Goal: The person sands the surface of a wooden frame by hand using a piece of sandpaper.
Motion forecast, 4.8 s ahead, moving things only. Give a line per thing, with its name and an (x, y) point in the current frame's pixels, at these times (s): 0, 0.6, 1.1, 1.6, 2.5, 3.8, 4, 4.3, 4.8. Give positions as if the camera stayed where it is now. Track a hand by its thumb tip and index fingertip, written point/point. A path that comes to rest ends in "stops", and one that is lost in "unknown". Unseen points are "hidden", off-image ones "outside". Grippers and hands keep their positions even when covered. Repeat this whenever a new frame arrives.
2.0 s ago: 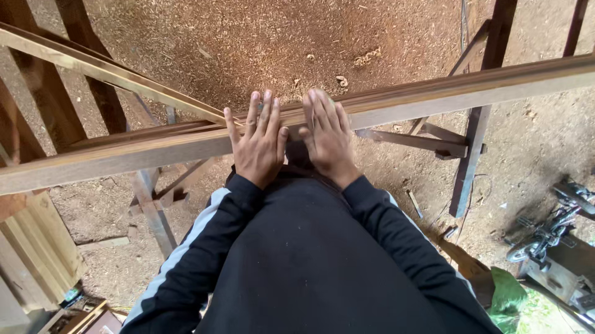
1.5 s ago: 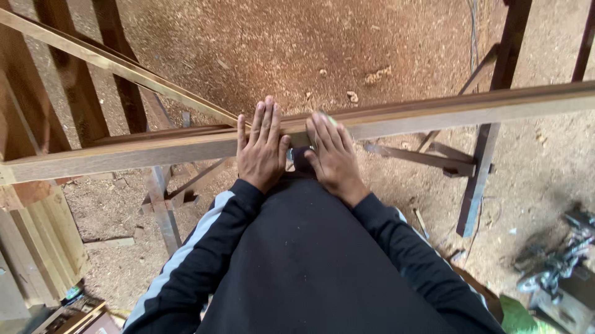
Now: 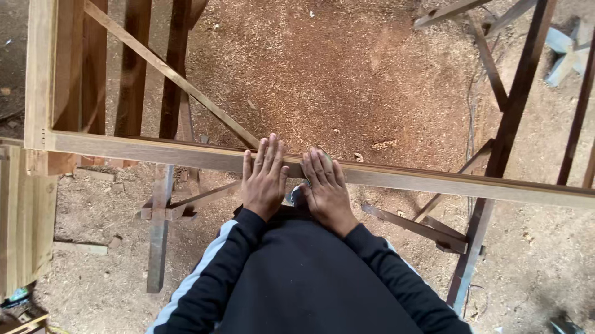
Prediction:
folded piece of sandpaper: (313, 157) (301, 154) (305, 151) (303, 144) (295, 150) (285, 145) (294, 149) (302, 142) (301, 155)
left hand: (286, 168)/(281, 142) (284, 164)/(280, 136) (283, 167)/(281, 140) (275, 161)/(270, 134) (273, 159)/(269, 133) (270, 154)/(264, 130) stops
right hand: (302, 184)/(308, 155) (290, 180)/(295, 151) (290, 171)/(301, 144) (289, 174)/(297, 148) (281, 178)/(286, 150) (283, 180)/(275, 147) (289, 179)/(284, 148) (290, 165)/(300, 135) (289, 179)/(295, 149)

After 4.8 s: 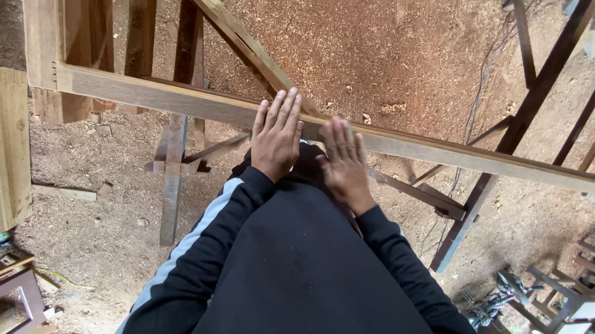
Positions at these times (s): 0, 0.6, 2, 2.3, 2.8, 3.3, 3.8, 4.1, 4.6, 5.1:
folded piece of sandpaper: (335, 128) (326, 116) (330, 118) (331, 110) (344, 118) (327, 115) (349, 111) (337, 113) (326, 114) (331, 116)
right hand: (318, 152)/(329, 120) (312, 141)/(325, 110) (313, 143)/(320, 114) (312, 136)/(320, 107) (328, 140)/(337, 113) (316, 140)/(323, 111) (334, 132)/(345, 103) (323, 134)/(333, 105) (316, 140)/(325, 112) (321, 140)/(333, 111)

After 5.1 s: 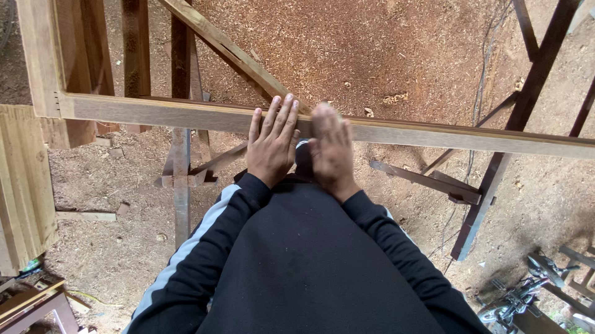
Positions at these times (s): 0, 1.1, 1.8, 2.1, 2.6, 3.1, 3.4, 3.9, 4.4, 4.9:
folded piece of sandpaper: (322, 114) (335, 113) (372, 119) (392, 123) (366, 131) (381, 126) (384, 124) (399, 122) (379, 125) (427, 125)
left hand: (297, 133)/(294, 103) (300, 135)/(294, 104) (317, 136)/(314, 106) (346, 142)/(345, 111) (365, 145)/(364, 115) (356, 133)/(356, 108) (361, 131)/(359, 106) (363, 131)/(362, 106) (375, 132)/(375, 107) (384, 134)/(386, 110)
right hand: (315, 138)/(323, 109) (330, 137)/(336, 110) (353, 142)/(371, 121) (375, 142)/(393, 118) (362, 153)/(370, 128) (376, 149)/(382, 124) (378, 148)/(388, 121) (382, 144)/(392, 120) (373, 143)/(384, 115) (411, 140)/(426, 117)

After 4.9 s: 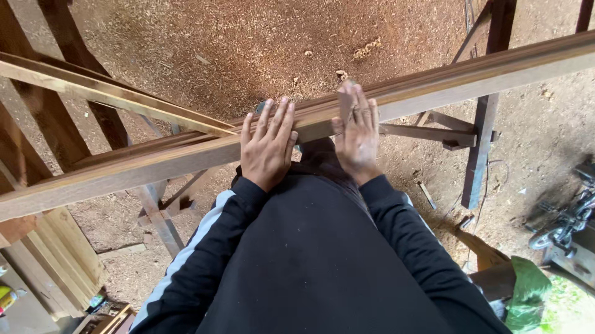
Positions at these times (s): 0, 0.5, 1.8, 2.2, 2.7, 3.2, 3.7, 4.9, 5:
folded piece of sandpaper: (346, 98) (328, 113) (361, 90) (378, 88) (331, 104) (360, 85) (351, 95) (357, 101) (368, 93)
left hand: (293, 130)/(288, 102) (301, 123)/(290, 94) (317, 119)/(310, 91) (317, 117)/(312, 90) (322, 116)/(318, 86) (323, 113)/(321, 84) (330, 115)/(327, 85) (349, 110)/(341, 81) (349, 110)/(342, 82)
right hand: (334, 121)/(341, 90) (327, 137)/(330, 106) (351, 117)/(356, 86) (364, 108)/(370, 78) (333, 125)/(337, 93) (348, 106)/(357, 77) (349, 120)/(358, 87) (352, 126)/(356, 93) (362, 118)/(363, 88)

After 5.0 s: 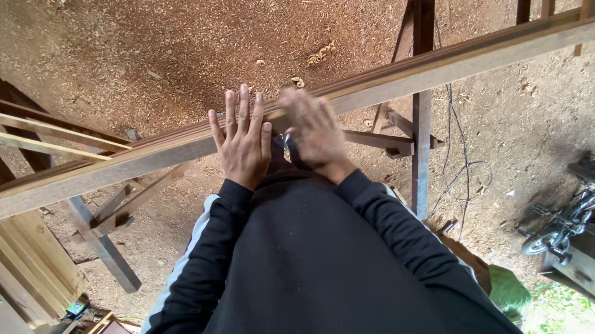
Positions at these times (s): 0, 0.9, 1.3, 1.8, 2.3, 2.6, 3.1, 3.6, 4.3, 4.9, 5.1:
folded piece of sandpaper: (290, 102) (279, 110) (289, 102) (323, 81) (349, 74) (337, 83) (329, 90) (326, 96) (288, 97) (250, 96) (247, 102)
left hand: (267, 122)/(259, 94) (267, 124)/(254, 92) (273, 118)/(265, 86) (276, 113)/(271, 82) (277, 110)/(270, 80) (285, 116)/(275, 84) (294, 108)/(281, 80) (295, 110)/(282, 80) (266, 116)/(251, 86) (207, 122)/(191, 96) (207, 122)/(192, 96)
right hand: (288, 128)/(285, 97) (283, 129)/(285, 100) (290, 122)/(296, 90) (316, 103)/(327, 73) (335, 97)/(344, 68) (322, 108)/(337, 79) (323, 115)/(327, 82) (328, 116)/(329, 84) (289, 123)/(288, 89) (251, 121)/(250, 87) (248, 127)/(239, 94)

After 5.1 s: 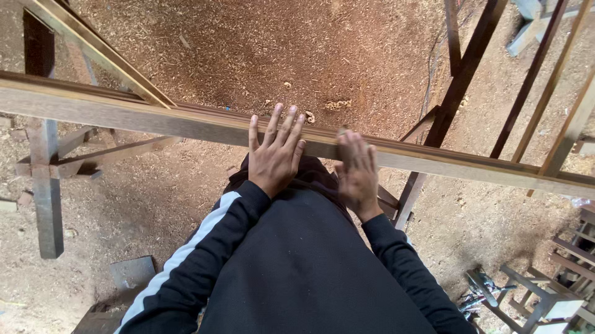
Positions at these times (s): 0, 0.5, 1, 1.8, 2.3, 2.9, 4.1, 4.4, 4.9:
folded piece of sandpaper: (345, 143) (325, 133) (311, 138) (296, 140) (285, 144) (270, 126) (242, 121) (244, 126) (231, 118)
left hand: (303, 142)/(301, 115) (300, 140)/(297, 114) (297, 141)/(289, 114) (274, 146)/(266, 115) (263, 144)/(259, 114) (260, 135)/(247, 108) (228, 139)/(221, 103) (223, 141)/(220, 107) (214, 140)/(214, 105)
right hand: (335, 162)/(341, 133) (318, 154)/(326, 124) (310, 163)/(311, 134) (296, 160)/(296, 130) (282, 164)/(281, 134) (277, 154)/(270, 125) (237, 150)/(244, 117) (237, 152)/(247, 120) (221, 148)/(233, 113)

